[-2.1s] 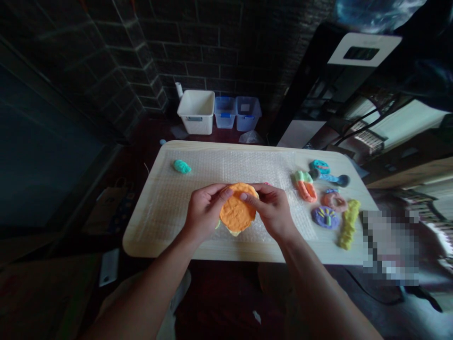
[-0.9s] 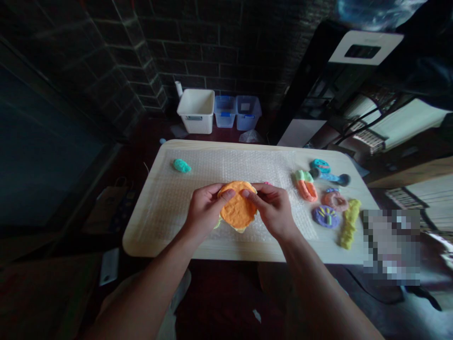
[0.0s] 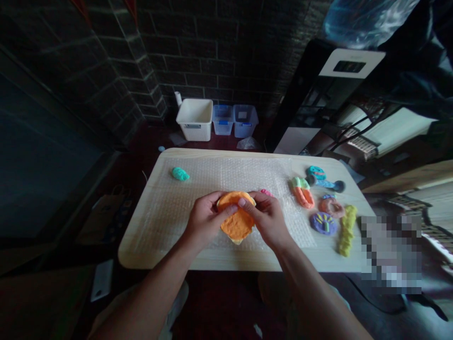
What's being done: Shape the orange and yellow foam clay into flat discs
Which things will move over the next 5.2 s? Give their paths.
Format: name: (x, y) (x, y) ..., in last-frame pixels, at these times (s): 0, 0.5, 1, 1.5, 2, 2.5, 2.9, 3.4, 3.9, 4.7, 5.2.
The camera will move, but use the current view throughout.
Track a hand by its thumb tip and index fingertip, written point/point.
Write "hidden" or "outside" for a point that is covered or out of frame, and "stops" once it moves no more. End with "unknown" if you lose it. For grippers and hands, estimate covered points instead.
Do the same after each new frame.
left hand: (241, 205)/(238, 197) (237, 203)/(239, 200) (237, 202)/(239, 200) (230, 197)/(235, 196) (231, 197)/(235, 194) (232, 199)/(236, 195) (236, 203)/(238, 197) (237, 203)/(242, 198) (233, 199)/(237, 193) (236, 203)/(239, 195) (236, 202)/(238, 197)
right hand: (237, 204)/(236, 204) (234, 208)/(239, 203) (235, 207)/(238, 205) (244, 197)/(241, 200) (246, 196)/(241, 193) (244, 199)/(242, 194) (235, 208)/(238, 201) (238, 201)/(237, 197) (241, 199)/(237, 196) (236, 206)/(237, 199) (238, 202)/(234, 196)

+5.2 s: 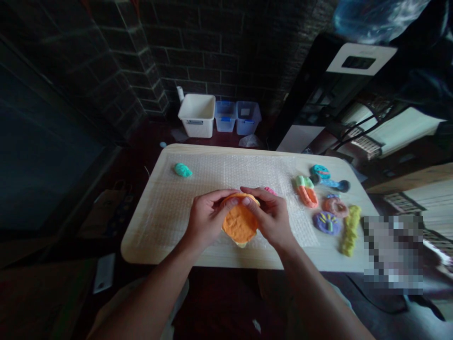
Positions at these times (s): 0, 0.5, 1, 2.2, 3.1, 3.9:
orange clay disc with pale yellow backing: (241, 219) (239, 220) (242, 219) (236, 220) (253, 229) (253, 204)
left hand: (241, 199)/(242, 194) (238, 197)/(239, 191) (239, 197)/(241, 191) (238, 199)/(240, 194) (246, 213)/(249, 209) (251, 203)/(249, 202)
right hand: (242, 199)/(238, 193) (237, 206)/(237, 196) (244, 198)/(240, 195) (246, 199)/(240, 203) (277, 206)/(267, 210) (273, 197)/(263, 198)

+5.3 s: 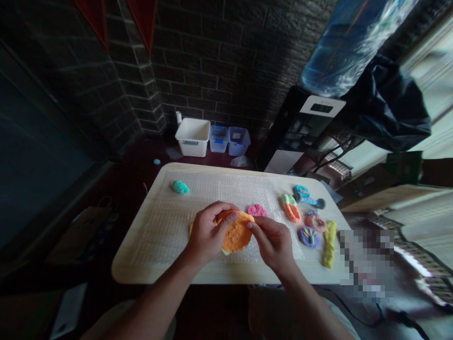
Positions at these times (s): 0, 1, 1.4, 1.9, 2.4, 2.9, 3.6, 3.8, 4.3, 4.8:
orange clay disc with pale yellow backing: (236, 232) (231, 227) (217, 211) (216, 203) (227, 196) (182, 200) (180, 206) (210, 214) (219, 219) (218, 220)
yellow foam clay disc: (191, 230) (191, 230) (191, 230) (191, 230) (191, 230) (191, 230) (210, 213) (230, 203) (215, 206) (214, 201)
left hand: (238, 213)/(240, 212) (235, 216)/(238, 211) (207, 196)/(220, 201) (211, 198)/(216, 194) (204, 195)/(204, 191) (177, 193)/(182, 188) (177, 198)/(182, 194) (207, 203)/(210, 199) (219, 198)/(229, 197) (221, 199)/(229, 198)
right hand: (248, 223)/(241, 222) (240, 220)/(235, 210) (224, 235)/(211, 223) (230, 214)/(227, 210) (226, 213)/(227, 211) (226, 217)/(230, 214) (217, 216)/(220, 220) (241, 203)/(239, 204) (237, 222)/(227, 208) (232, 225)/(223, 207)

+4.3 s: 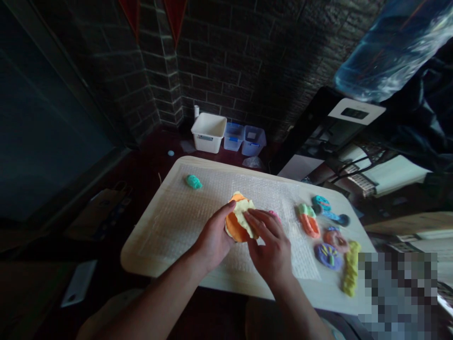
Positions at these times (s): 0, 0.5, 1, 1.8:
orange clay disc with pale yellow backing: (236, 225) (235, 226) (237, 219) (243, 214)
yellow foam clay disc: (244, 214) (244, 209) (248, 220) (251, 224)
left hand: (238, 202)/(247, 202) (240, 203)/(248, 203) (240, 205)/(245, 203) (250, 213)/(252, 206)
right hand: (253, 230)/(245, 214) (249, 233)/(242, 213) (268, 224)/(266, 208) (257, 221)/(260, 219)

